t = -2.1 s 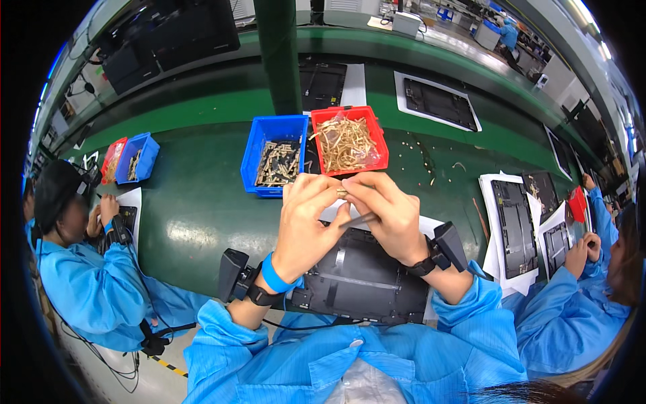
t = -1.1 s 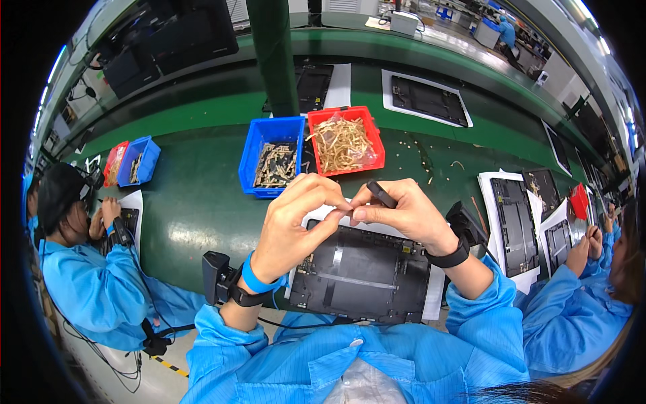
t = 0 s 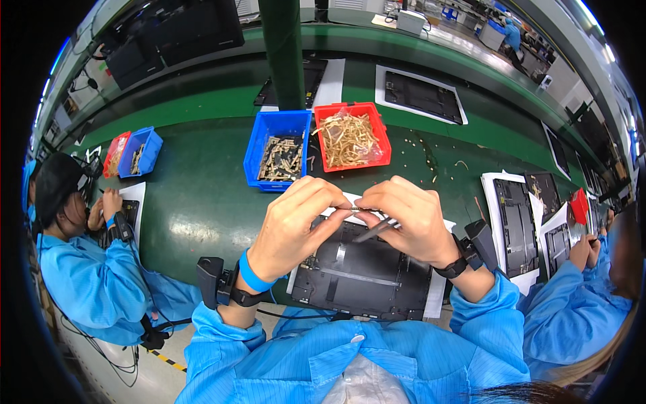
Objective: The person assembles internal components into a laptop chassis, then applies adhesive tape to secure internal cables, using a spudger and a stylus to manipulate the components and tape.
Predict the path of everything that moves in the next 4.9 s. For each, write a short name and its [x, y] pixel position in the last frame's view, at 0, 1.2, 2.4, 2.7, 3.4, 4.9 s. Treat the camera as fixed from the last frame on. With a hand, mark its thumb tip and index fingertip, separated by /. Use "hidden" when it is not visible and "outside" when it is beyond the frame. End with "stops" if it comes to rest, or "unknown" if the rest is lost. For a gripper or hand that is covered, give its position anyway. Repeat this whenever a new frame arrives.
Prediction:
black spudger: [373, 231] [396, 215] [367, 123] [395, 224] hidden [386, 232]
thin gold and black flex strip: [355, 210] [365, 220] [360, 217] [354, 228] [354, 238] [352, 229]
left hand: [342, 212]/[342, 206] [342, 210]/[339, 206] [339, 218]/[339, 217] [331, 230]/[331, 232] [339, 239]/[342, 243] [331, 254]/[340, 235]
right hand: [365, 218]/[363, 204] [375, 219]/[367, 199] [376, 129]/[374, 117] [368, 235]/[375, 216] [376, 271]/[367, 263] [363, 234]/[365, 226]

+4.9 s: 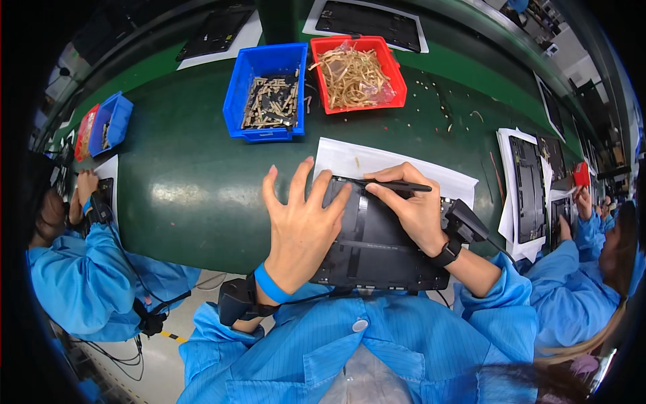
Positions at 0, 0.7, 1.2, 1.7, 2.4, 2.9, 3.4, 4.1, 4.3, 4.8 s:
black spudger: [399, 186] [407, 180] [413, 176] [408, 188] [422, 190] [419, 190] [417, 199] [415, 208] [408, 233] [399, 254]
thin gold and black flex strip: [358, 182] [366, 184] [371, 185] [374, 184] [384, 187] [386, 187] [388, 188] [391, 190] stops
right hand: [371, 188]/[374, 179] [383, 195]/[387, 180] [383, 182]/[386, 178] [384, 189]/[386, 181] [398, 194]/[403, 183] [395, 192]/[399, 183] [394, 196]/[399, 186] [393, 200]/[402, 194] [395, 217]/[397, 212] [386, 231]/[389, 225]

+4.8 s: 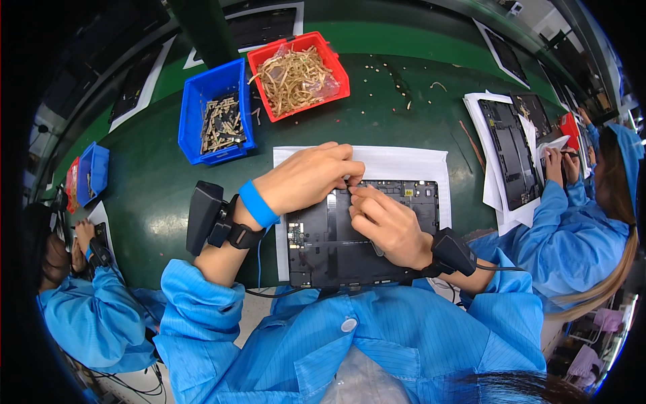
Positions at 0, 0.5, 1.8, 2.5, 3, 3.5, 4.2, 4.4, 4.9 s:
black laptop chassis: [361, 234] [361, 234] [361, 234] [361, 234] [361, 234] [361, 234] [359, 222] [361, 229] [360, 1]
white protective sheet: [378, 164] [378, 164] [378, 164] [378, 164] [378, 164] [378, 164] [364, 168] [370, 173] [370, 37]
black spudger: [376, 245] [384, 203] [384, 196] [387, 216] [341, 224] [350, 207] [402, 173] [424, 181] outside
thin gold and black flex strip: [351, 184] [337, 181] [337, 181] [337, 181] [337, 181] [337, 181] hidden hidden hidden
left hand: [343, 186]/[349, 181] [304, 177]/[303, 168] [336, 179]/[337, 175] [331, 174]/[331, 165] [312, 208]/[323, 187] [307, 196]/[311, 182] [313, 174]/[312, 167] [314, 185]/[315, 169] [321, 391]/[412, 338]
right hand: [359, 225]/[359, 219] [361, 197]/[368, 189] [361, 192]/[368, 186] [379, 207]/[369, 189] [355, 213]/[340, 184] [356, 198]/[345, 180] [391, 183]/[404, 165] [408, 206]/[414, 191] [394, 3]/outside

